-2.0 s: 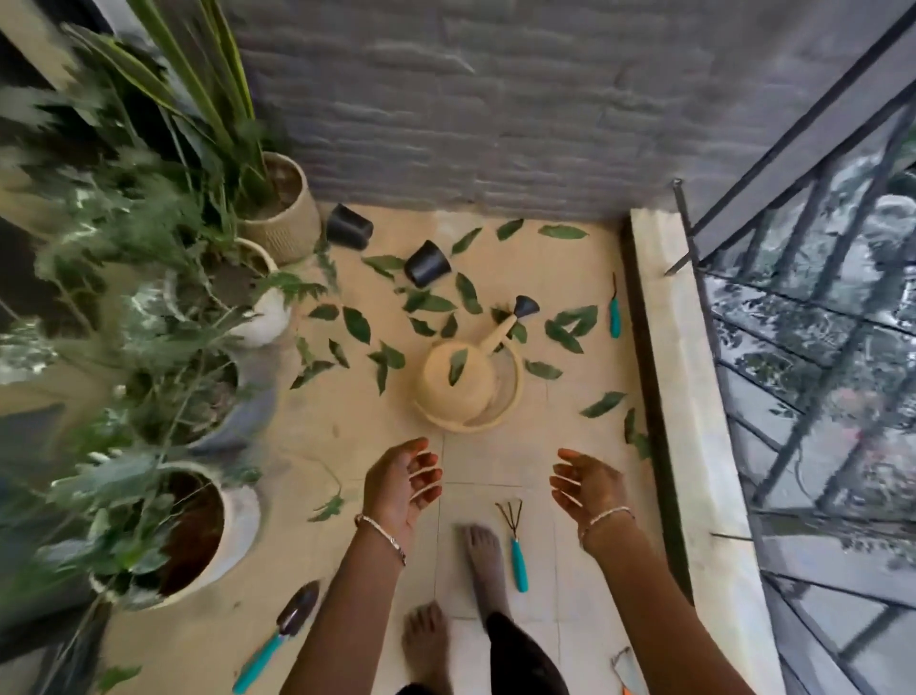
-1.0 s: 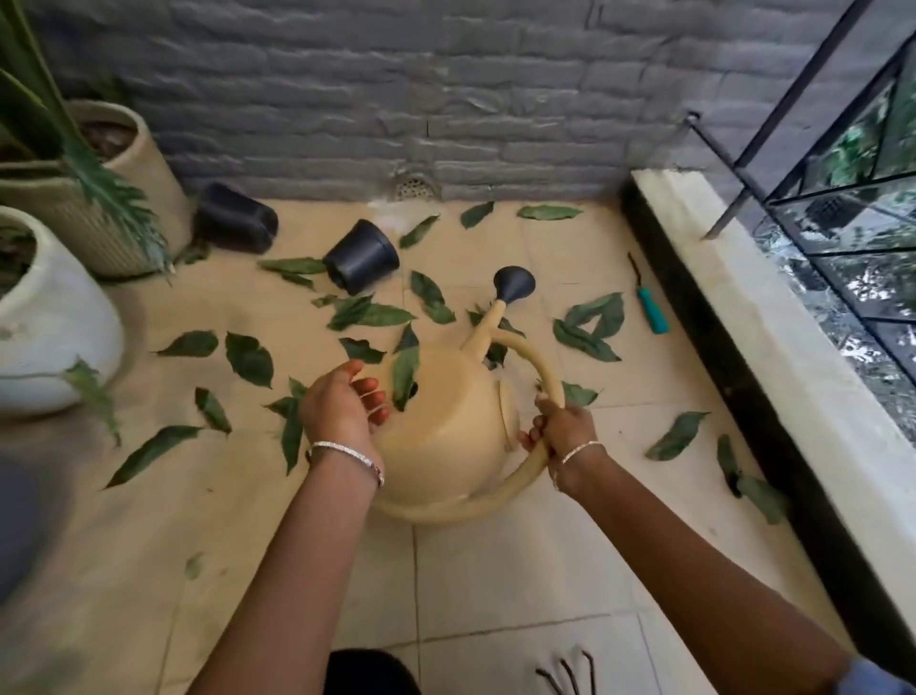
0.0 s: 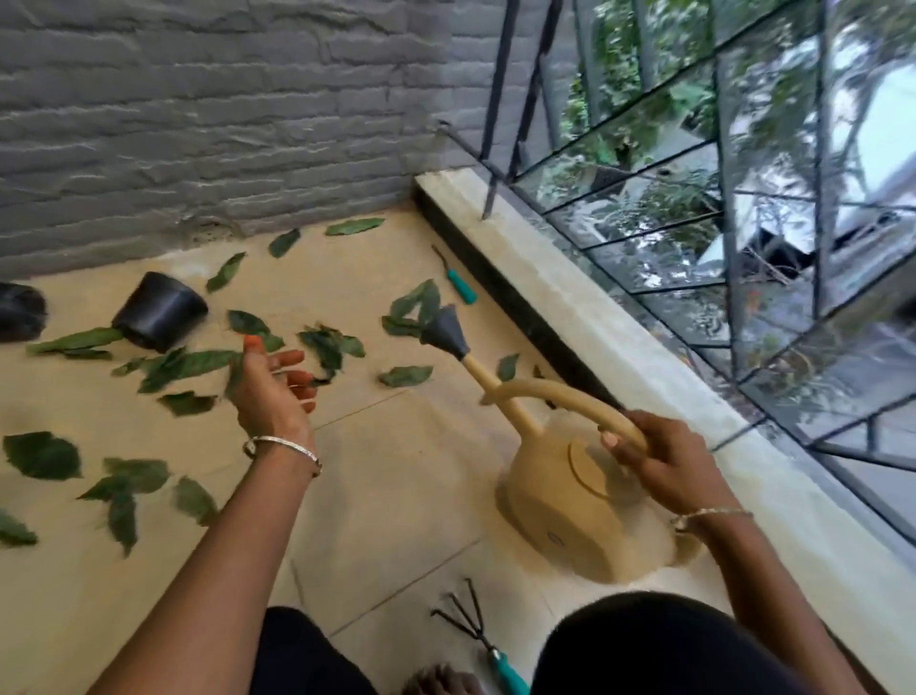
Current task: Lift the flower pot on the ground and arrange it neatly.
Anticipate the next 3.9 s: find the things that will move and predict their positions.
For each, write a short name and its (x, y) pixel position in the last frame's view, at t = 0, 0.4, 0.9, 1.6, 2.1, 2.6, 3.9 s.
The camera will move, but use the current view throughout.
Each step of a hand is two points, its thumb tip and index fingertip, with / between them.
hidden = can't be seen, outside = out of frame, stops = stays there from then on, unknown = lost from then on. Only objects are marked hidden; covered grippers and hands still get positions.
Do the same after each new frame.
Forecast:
yellow watering can: (587, 494) (738, 568) (736, 573) (681, 495) stops
left hand: (249, 336)/(301, 354) (337, 341)/(389, 362) (370, 340)/(419, 356) (363, 341)/(393, 356) (444, 362)/(458, 372) (433, 387)/(443, 398) (354, 413)/(364, 429)
right hand: (605, 438)/(601, 432) (792, 545)/(784, 537) (786, 543)/(781, 535) (544, 365)/(539, 368) (558, 431)/(565, 392) (549, 413)/(549, 410) (482, 408)/(479, 408)

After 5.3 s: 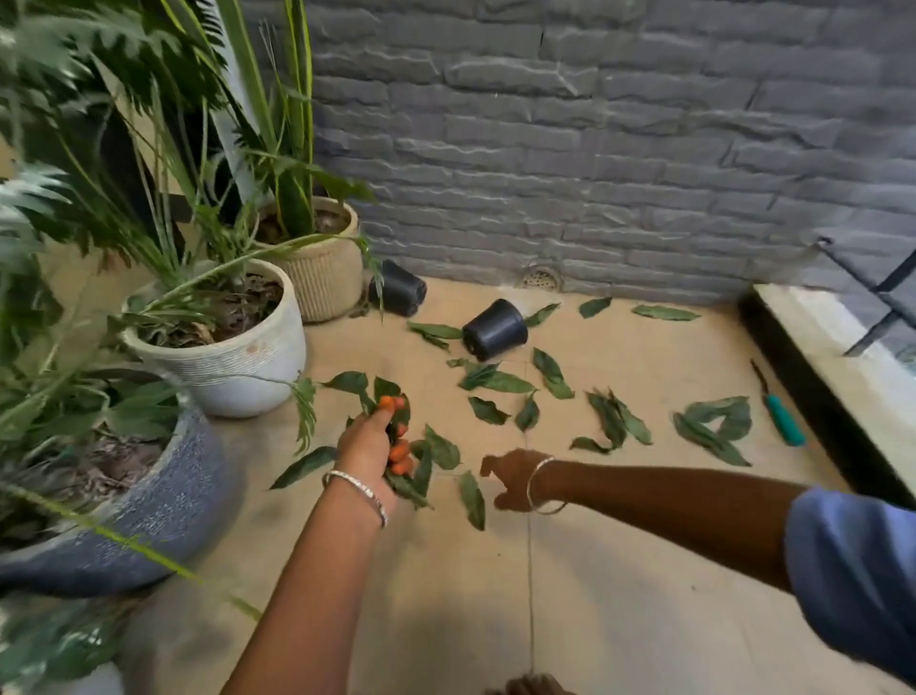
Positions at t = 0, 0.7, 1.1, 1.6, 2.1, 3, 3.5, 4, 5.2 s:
bunch of green leaves: (401, 466) (384, 514) (414, 502) (342, 532) (364, 527) (312, 541) (271, 550) (275, 541) (271, 564)
small bunch of green leaves: hidden hidden hidden hidden hidden hidden (355, 434) hidden (326, 567)
left hand: (387, 403)/(402, 408) (395, 441)/(402, 465) (423, 442)/(427, 464) (342, 461)/(364, 465) (364, 433)/(381, 464) (318, 481)/(330, 480) (273, 479)/(289, 474) (272, 469)/(289, 468) (272, 490)/(290, 491)
right hand: (495, 502)/(487, 467) (481, 495)/(476, 499) (436, 482)/(431, 474) (403, 499)/(403, 463) (424, 456)/(421, 446) (433, 452)/(430, 428) (361, 418)/(364, 427) (354, 431)/(362, 428) (311, 593)/(316, 559)

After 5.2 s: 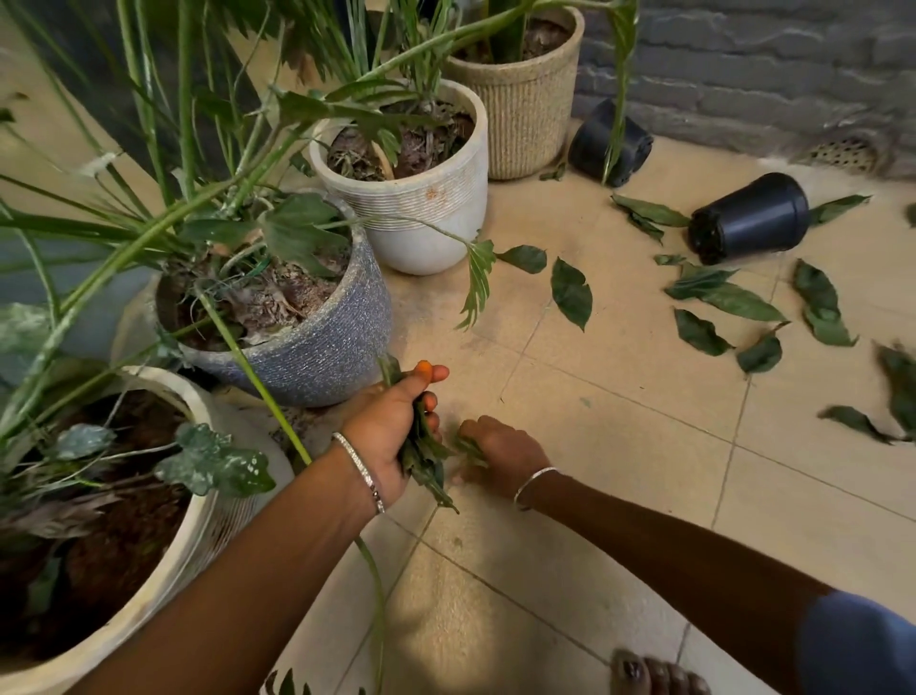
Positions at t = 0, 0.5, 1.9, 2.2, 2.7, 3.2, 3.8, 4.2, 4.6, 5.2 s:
bunch of green leaves: (421, 444) (446, 443) (418, 443) (406, 445) (410, 446) (489, 435) (662, 391) (725, 361) outside hidden
small bunch of green leaves: (469, 450) (555, 406) (584, 414) (462, 500) (442, 526) (673, 430) (868, 404) outside hidden hidden
left hand: (432, 364)/(451, 371) (462, 362)/(478, 372) (436, 364)/(454, 376) (424, 369)/(442, 383) (426, 368)/(444, 382) (505, 362)/(523, 375) (674, 300)/(692, 336) (732, 270)/(755, 309) outside unknown
right hand: (452, 471)/(461, 439) (555, 413)/(557, 408) (549, 429)/(548, 433) (455, 547)/(462, 534) (474, 530)/(470, 521) (634, 440)/(628, 440) (878, 341)/(863, 385) outside unknown

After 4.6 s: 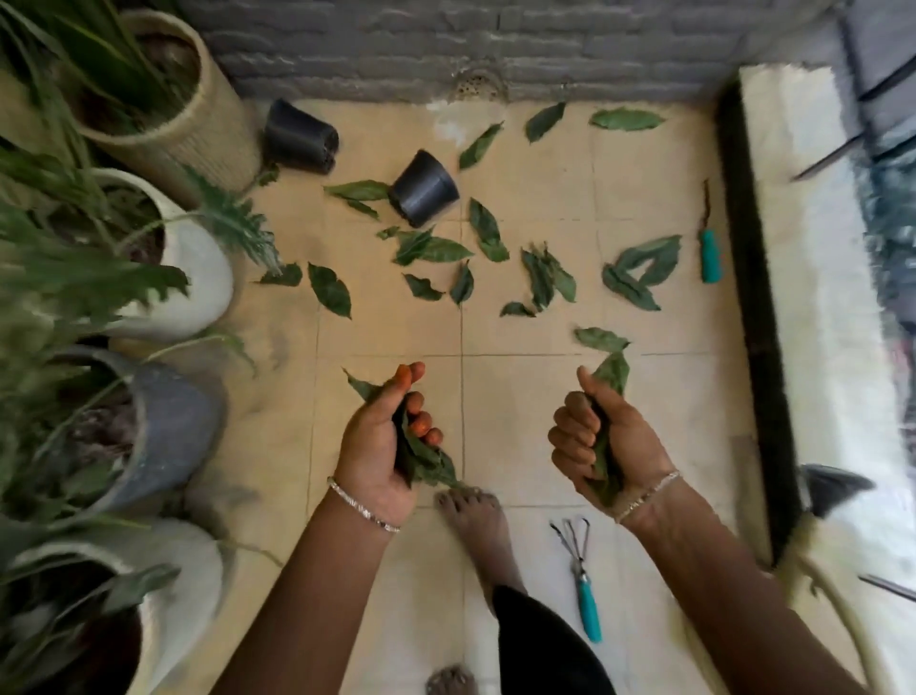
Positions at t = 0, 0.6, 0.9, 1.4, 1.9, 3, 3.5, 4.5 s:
small bunch of green leaves: (605, 426) hidden hidden hidden hidden hidden hidden outside

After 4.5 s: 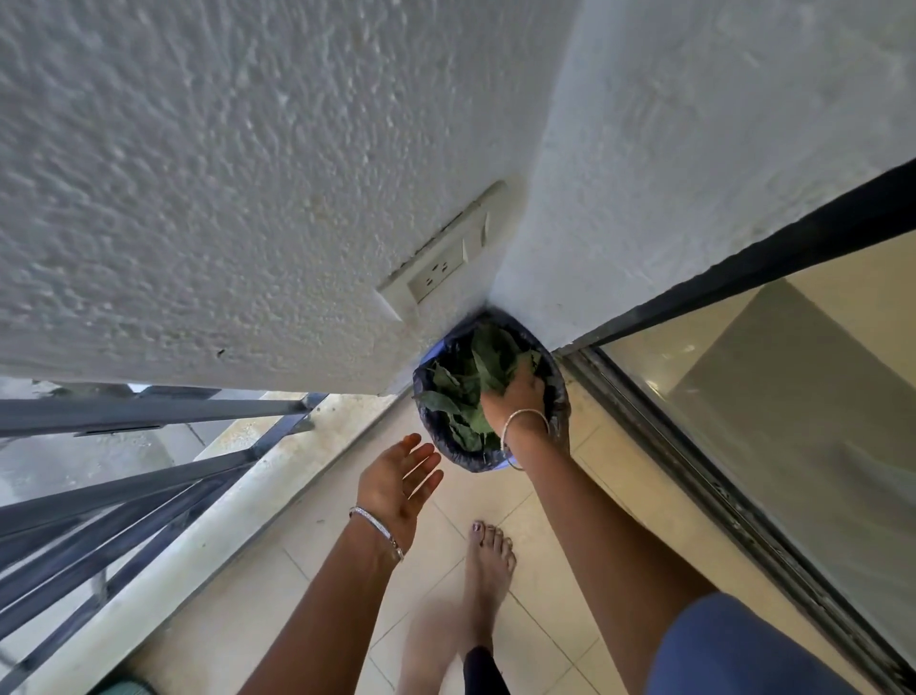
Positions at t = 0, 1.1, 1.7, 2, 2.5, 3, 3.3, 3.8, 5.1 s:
left hand: (408, 449)/(424, 443) (449, 464)/(466, 452) unknown
right hand: (484, 392)/(523, 361) (553, 432)/(537, 422) unknown

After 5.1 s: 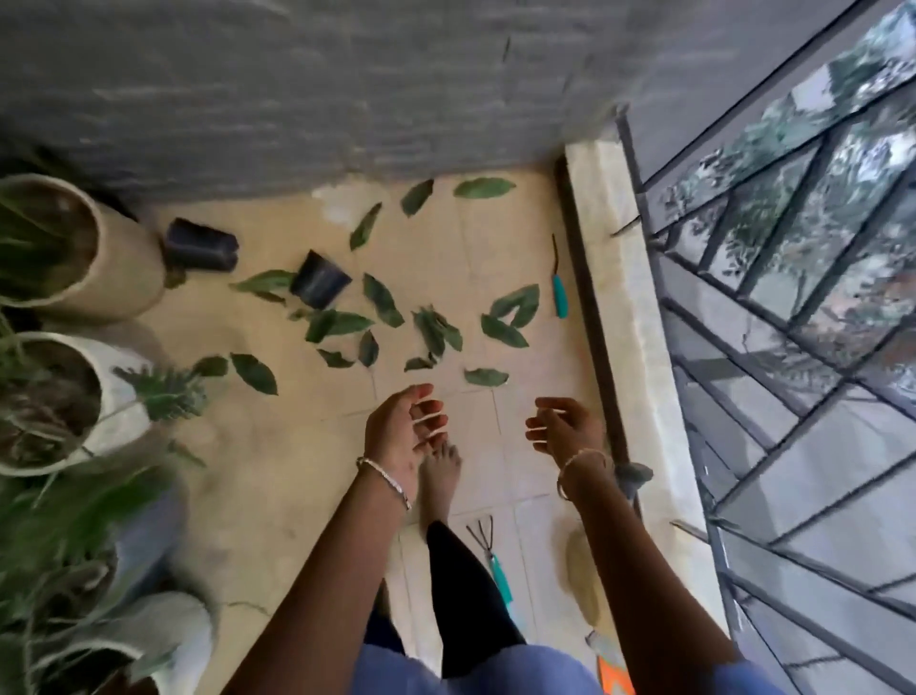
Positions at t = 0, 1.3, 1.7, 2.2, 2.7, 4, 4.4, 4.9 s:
bunch of dark green leaves: hidden (481, 345) (434, 351) (433, 355) (440, 361) (417, 356) (394, 357) (393, 357)
left hand: (426, 392)/(434, 392) (471, 332)/(471, 342) (437, 325)/(445, 334) (452, 330)/(449, 341) (445, 334)/(449, 344) (420, 335)/(430, 333) (407, 322)/(407, 330) (398, 323)/(402, 334)
right hand: (546, 414)/(537, 407) (483, 359)/(487, 354) (491, 348)/(494, 345) (498, 349)/(500, 347) (478, 347)/(478, 347) (497, 342)/(512, 318) (497, 334)/(496, 329) (424, 348)/(426, 347)

